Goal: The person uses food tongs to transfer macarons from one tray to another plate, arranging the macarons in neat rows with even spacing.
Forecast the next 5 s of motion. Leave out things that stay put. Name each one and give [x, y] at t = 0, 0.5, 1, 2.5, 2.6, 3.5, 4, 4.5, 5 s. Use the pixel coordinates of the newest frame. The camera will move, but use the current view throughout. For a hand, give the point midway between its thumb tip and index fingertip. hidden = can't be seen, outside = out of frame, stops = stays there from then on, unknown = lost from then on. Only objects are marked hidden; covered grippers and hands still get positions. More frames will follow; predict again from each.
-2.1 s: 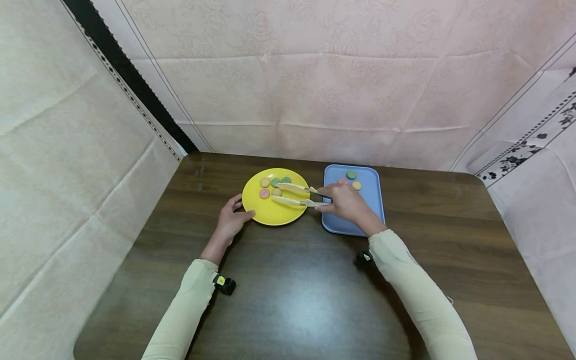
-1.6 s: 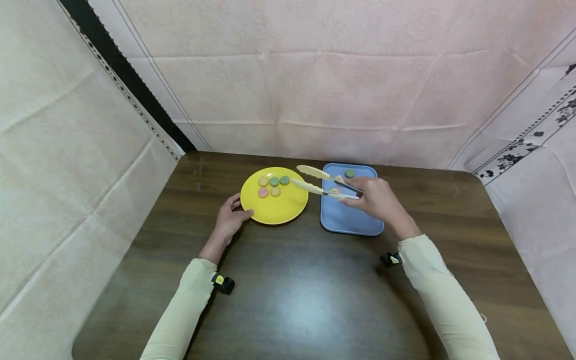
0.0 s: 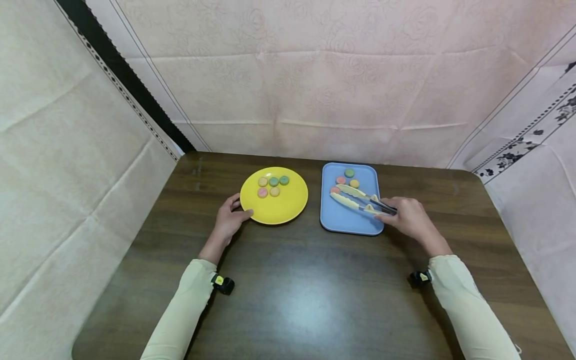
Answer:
cream food tongs: [364, 202] [365, 201] [359, 195] [315, 194] [314, 193] [361, 182] [383, 190] [383, 195] [381, 195]
pink macaron: [335, 191] [335, 189] [330, 182] [286, 193] stops
right hand: [376, 209] [376, 208] [370, 202] [325, 199] [324, 199] [374, 189] [394, 197] [396, 203] [392, 202]

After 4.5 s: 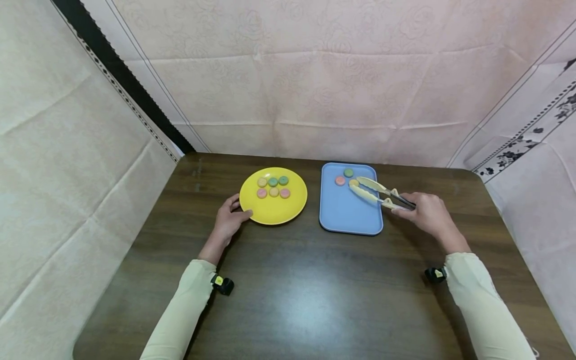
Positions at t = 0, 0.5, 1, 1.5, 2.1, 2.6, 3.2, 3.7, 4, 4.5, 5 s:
cream food tongs: [383, 195] [380, 194] [382, 194] [383, 192] [375, 183] [349, 178] [315, 186] [297, 198] [294, 205] [291, 207] [317, 191]
yellow macaron: [354, 184] [354, 183] [355, 182] [355, 180] [345, 169] [317, 166] [284, 177] [267, 193] [265, 201] [262, 205] [262, 205]
right hand: [395, 203] [392, 202] [393, 202] [394, 201] [387, 190] [362, 185] [328, 192] [308, 203] [304, 208] [301, 210] [329, 196]

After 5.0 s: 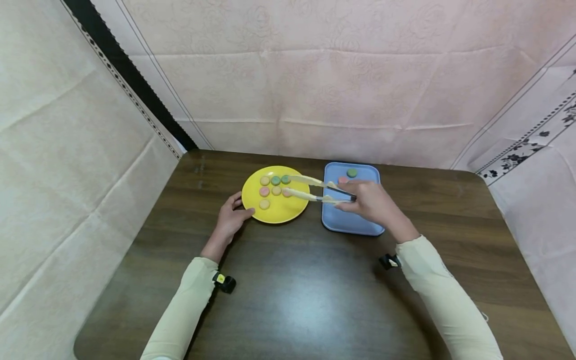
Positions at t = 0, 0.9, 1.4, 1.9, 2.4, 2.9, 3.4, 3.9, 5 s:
cream food tongs: [320, 191] [371, 187] [372, 191] [371, 191] [372, 190] [362, 186] [330, 193] [312, 206] [353, 181]
pink macaron: [343, 180] [343, 180] [343, 180] [344, 179] [344, 177] [331, 170] [297, 181] [281, 200] [278, 202]
right hand: [333, 196] [383, 194] [384, 199] [382, 199] [383, 199] [374, 193] [343, 199] [322, 211] [366, 188]

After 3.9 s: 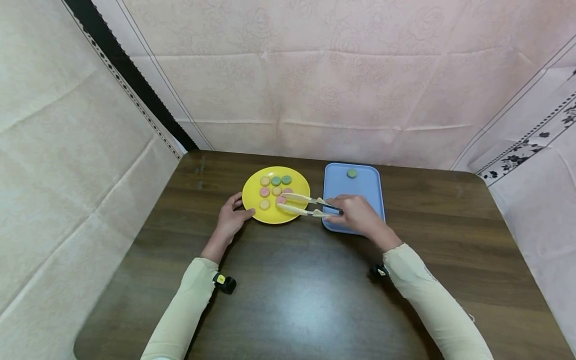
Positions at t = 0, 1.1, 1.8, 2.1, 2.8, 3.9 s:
cream food tongs: [312, 207] [353, 181] [383, 182] [378, 183] [377, 184] [354, 191]
green macaron: [352, 173] [352, 173] [352, 173] [352, 173] [353, 171] [324, 178]
right hand: [322, 212] [366, 189] [393, 190] [390, 191] [387, 191] [367, 198]

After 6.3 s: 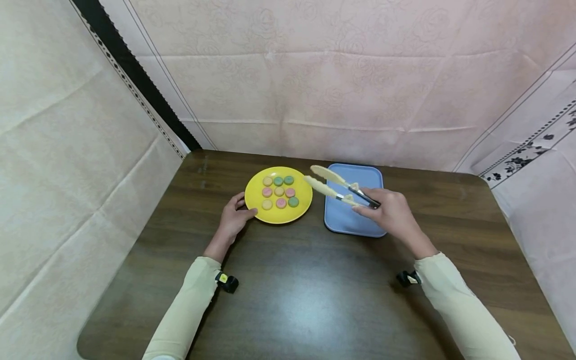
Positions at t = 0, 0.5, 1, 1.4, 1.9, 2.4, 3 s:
cream food tongs: [343, 191] [403, 175] [437, 188] [439, 196] [434, 204] [429, 204] [428, 208]
right hand: [355, 198] [407, 187] [440, 200] [445, 206] [437, 208] [431, 219] [428, 218]

